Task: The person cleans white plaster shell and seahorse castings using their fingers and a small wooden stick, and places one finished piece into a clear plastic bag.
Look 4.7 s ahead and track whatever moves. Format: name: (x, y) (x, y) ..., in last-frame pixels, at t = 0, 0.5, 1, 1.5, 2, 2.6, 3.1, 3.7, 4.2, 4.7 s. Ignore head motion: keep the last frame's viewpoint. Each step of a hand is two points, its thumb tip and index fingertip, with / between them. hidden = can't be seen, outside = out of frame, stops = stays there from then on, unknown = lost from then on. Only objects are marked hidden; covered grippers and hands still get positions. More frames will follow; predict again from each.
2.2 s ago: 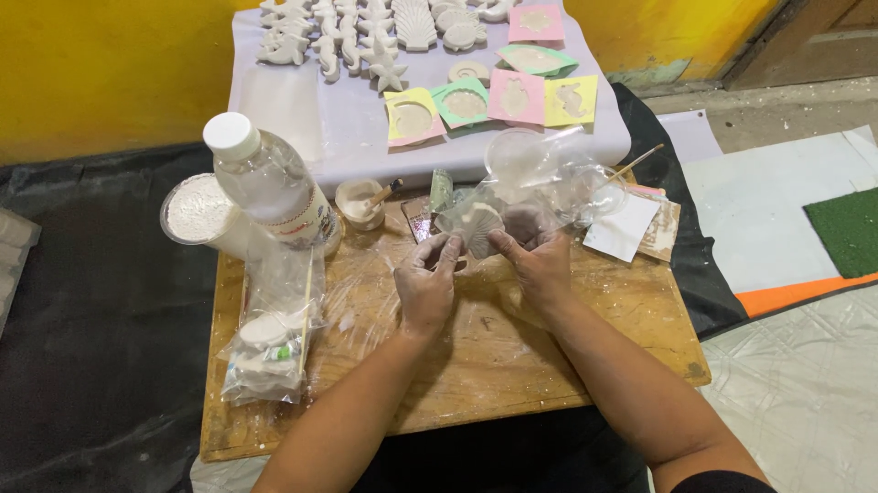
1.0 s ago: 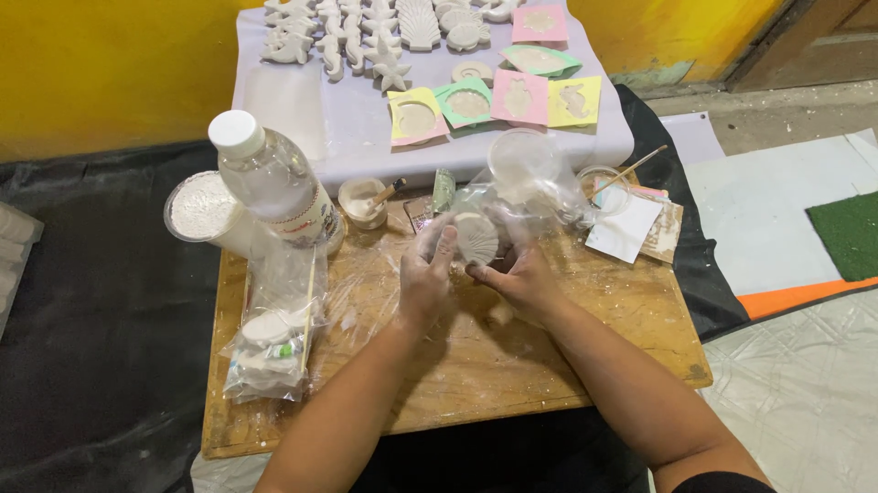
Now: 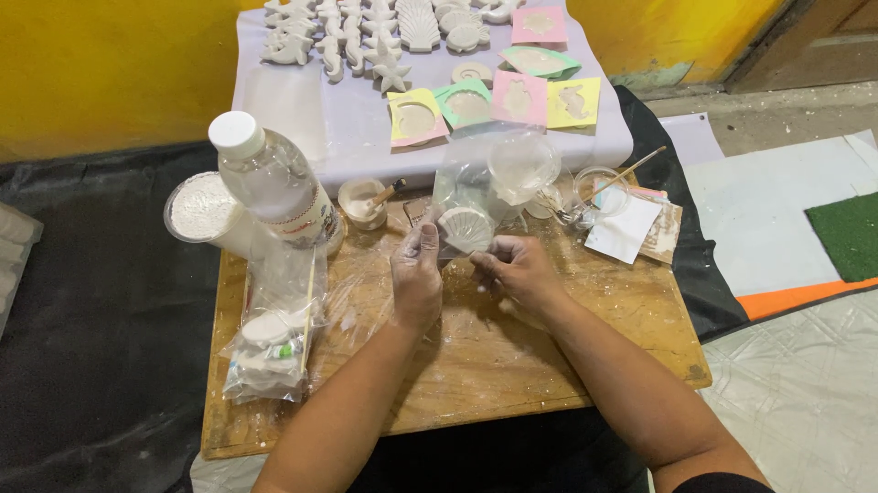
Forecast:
white plaster shell casting: (466, 229) (463, 231) (470, 242) (479, 259) (466, 256) (474, 237) (455, 231) (455, 242) (458, 234) (448, 245)
clear plastic bag: (480, 185) (472, 187) (486, 190) (476, 207) (474, 214) (494, 193) (474, 192) (480, 195) (488, 190) (507, 211)
left hand: (427, 225)/(441, 209) (438, 225)/(444, 215) (465, 236)/(467, 225) (478, 240)/(481, 240) (451, 231)/(452, 230) (483, 250)/(477, 232) (451, 233)/(454, 223) (463, 237)/(460, 232) (466, 238)/(455, 236) (461, 245)/(449, 239)
right hand: (469, 256)/(478, 263) (478, 257)/(476, 265) (483, 235)/(484, 225) (490, 233)/(489, 237) (465, 261)/(470, 240) (491, 237)/(500, 214) (477, 245)/(485, 259) (482, 241)/(489, 262) (485, 235)/(487, 257) (510, 229)/(511, 228)

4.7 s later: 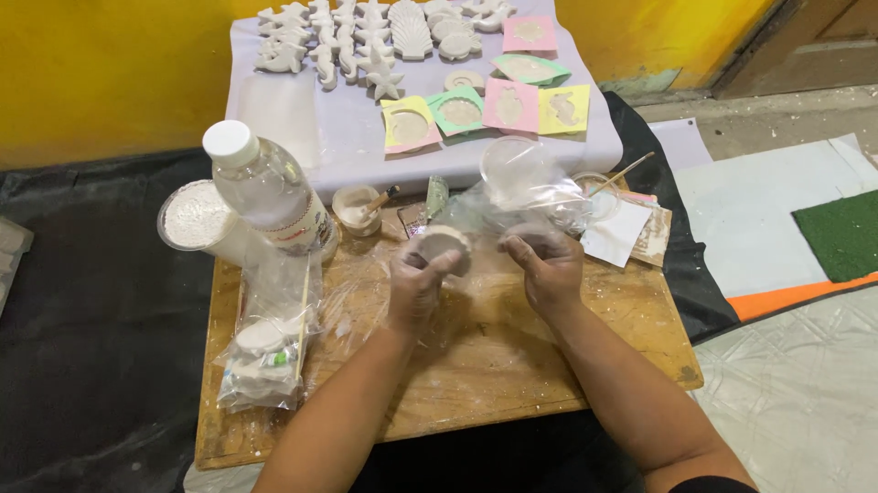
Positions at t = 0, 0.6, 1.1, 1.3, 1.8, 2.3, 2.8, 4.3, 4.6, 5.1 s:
white plaster shell casting: (443, 249) (431, 235) (460, 262) (462, 263) (465, 265) (463, 266) (460, 263) stops
clear plastic bag: (501, 215) (491, 223) (515, 280) (517, 281) (520, 285) (518, 286) (514, 283) (514, 280) (513, 276) (515, 271)
left hand: (456, 250)/(444, 244) (435, 229)/(436, 231) (476, 267)/(472, 269) (486, 264)/(477, 267) (492, 263)/(477, 271) (489, 266)/(474, 274) (478, 265)/(471, 269) (476, 265)/(472, 266) (474, 264)/(470, 265) (469, 257)/(468, 260)
right hand: (504, 233)/(505, 232) (546, 210)/(547, 218) (587, 217)/(588, 193) (585, 223)/(581, 194) (591, 244)/(589, 229) (587, 244)/(597, 230) (571, 254)/(580, 216) (579, 231)/(586, 204) (594, 206)/(588, 187) (611, 157)/(632, 125)

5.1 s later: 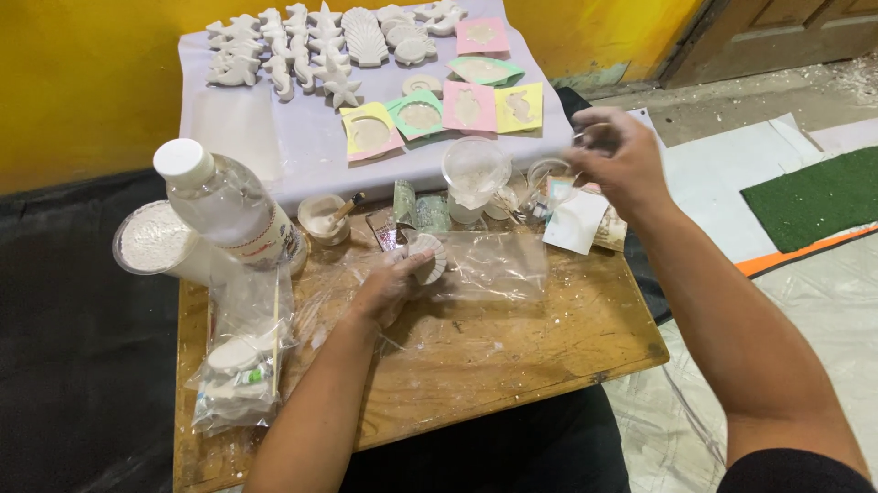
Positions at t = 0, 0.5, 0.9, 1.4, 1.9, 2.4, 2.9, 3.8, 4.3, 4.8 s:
white plaster shell casting: (427, 257) (396, 239) (397, 238) (400, 239) (405, 240) (415, 246) (421, 251) stops
clear plastic bag: (483, 266) (461, 229) (464, 229) (465, 229) (468, 235) (475, 247) (471, 256) (467, 263) (464, 259) (463, 253)
small paint tube: hidden (578, 206) (556, 204) (542, 200) (510, 243) (483, 248) (453, 265) (444, 281) (445, 281) (451, 273)
left hand: (438, 256)/(438, 259) (392, 233)/(407, 230) (393, 234)/(411, 231) (394, 232)/(409, 234) (398, 229)/(419, 235) (409, 237)/(433, 237) (419, 248)/(429, 244) (422, 242)/(431, 239) (424, 246)/(434, 247) (433, 260)/(432, 250)
right hand: (564, 150)/(581, 118) (581, 209)/(579, 204) (562, 201)/(561, 198) (546, 194)/(548, 198) (513, 229)/(509, 223) (490, 248)/(500, 247) (466, 254)/(470, 251) (456, 275)/(457, 263) (468, 274)/(465, 267) (482, 265)/(486, 261)

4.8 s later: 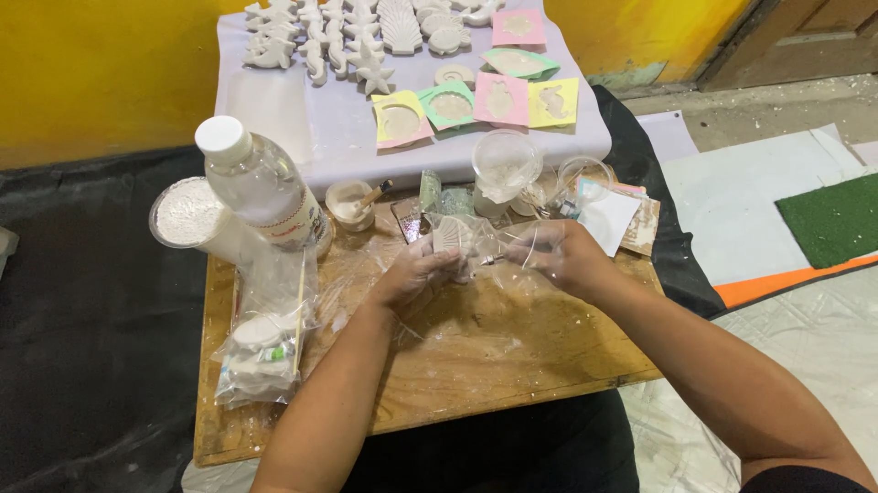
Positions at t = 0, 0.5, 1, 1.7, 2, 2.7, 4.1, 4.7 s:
white plaster shell casting: (451, 240) (453, 243) (456, 250) (457, 247) (455, 247) (431, 233) stops
clear plastic bag: (487, 246) (489, 253) (486, 262) (484, 256) (486, 255) (484, 215) (475, 237) (471, 237)
left hand: (456, 252)/(456, 242) (469, 254)/(462, 245) (478, 250)/(456, 261) (457, 246)/(459, 248) (447, 240)/(458, 240) (438, 231)/(432, 231) (435, 226)/(435, 223) (434, 225)/(437, 226)
right hand: (506, 260)/(509, 257) (511, 267)/(511, 266) (489, 269)/(502, 282) (475, 274)/(482, 274) (498, 268)/(494, 266) (513, 275)/(492, 225) (477, 258)/(471, 254) (469, 272)/(465, 264)

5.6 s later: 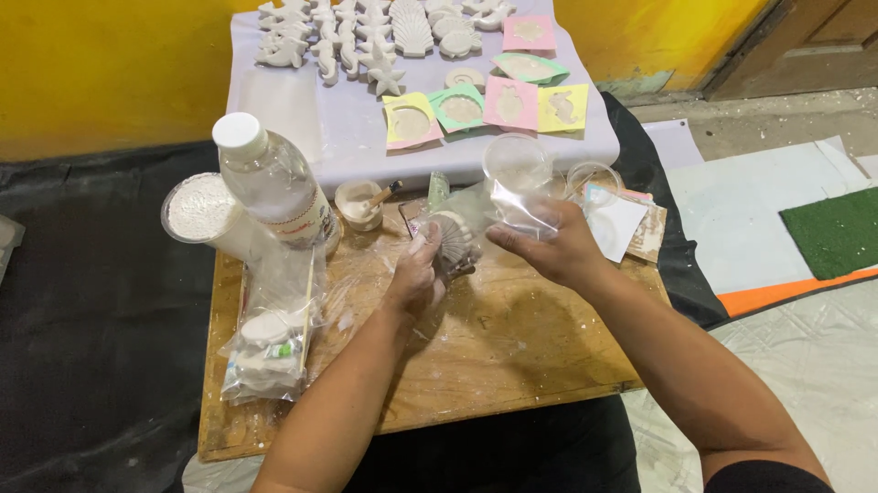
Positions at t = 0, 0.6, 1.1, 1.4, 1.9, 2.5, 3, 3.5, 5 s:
white plaster shell casting: (450, 238) (450, 236) (429, 231) (426, 233) (424, 237) (423, 239) (432, 236) (440, 239) (446, 249)
clear plastic bag: (491, 219) (486, 199) (473, 190) (476, 207) (480, 212) (483, 217) (490, 215) (500, 214) (490, 228)
thin wooden stick: hidden hidden hidden hidden (627, 165) (637, 173) (534, 204) (517, 190) (494, 205)
left hand: (439, 222)/(447, 240) (449, 230)/(444, 221) (416, 215)/(430, 205) (411, 212)/(432, 209) (408, 213)/(429, 214) (401, 211)/(428, 212) (402, 200)/(423, 236) (421, 219)/(441, 220) (435, 215)/(441, 239)
right hand: (483, 232)/(498, 226) (520, 178)/(541, 187) (571, 190)/(594, 159) (590, 165)/(598, 168) (682, 140)/(664, 163) (693, 148)/(674, 162) (561, 185)/(558, 186) (564, 173)/(564, 171) (516, 191)/(520, 188)

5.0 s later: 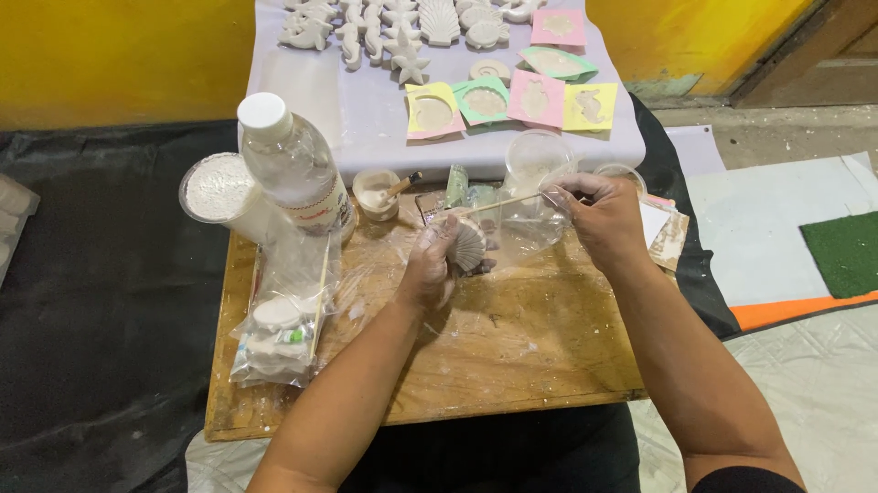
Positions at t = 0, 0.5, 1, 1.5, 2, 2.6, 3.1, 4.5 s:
white plaster shell casting: (464, 244) (456, 237) (456, 237) (454, 239) (447, 236) (483, 295) (456, 279) (446, 278)
clear plastic bag: (510, 225) (513, 212) (511, 212) (511, 220) (502, 213) (494, 248) (468, 236) (462, 231)
thin wooden stick: (514, 201) (547, 215) (531, 229) (522, 236) (517, 228) (507, 256) (497, 233) (495, 235)
left hand: (455, 208)/(460, 233) (439, 209)/(453, 210) (437, 207)/(454, 211) (433, 208)/(455, 206) (448, 219)/(452, 211) (490, 259)/(491, 255) (443, 234)/(450, 249) (467, 294)/(441, 263)
right hand: (537, 188)/(543, 186) (591, 178)/(597, 180) (562, 202)/(569, 207) (555, 223)/(560, 226) (571, 211)/(576, 209) (537, 217)/(535, 209) (469, 253)/(474, 253) (463, 256)/(463, 265)

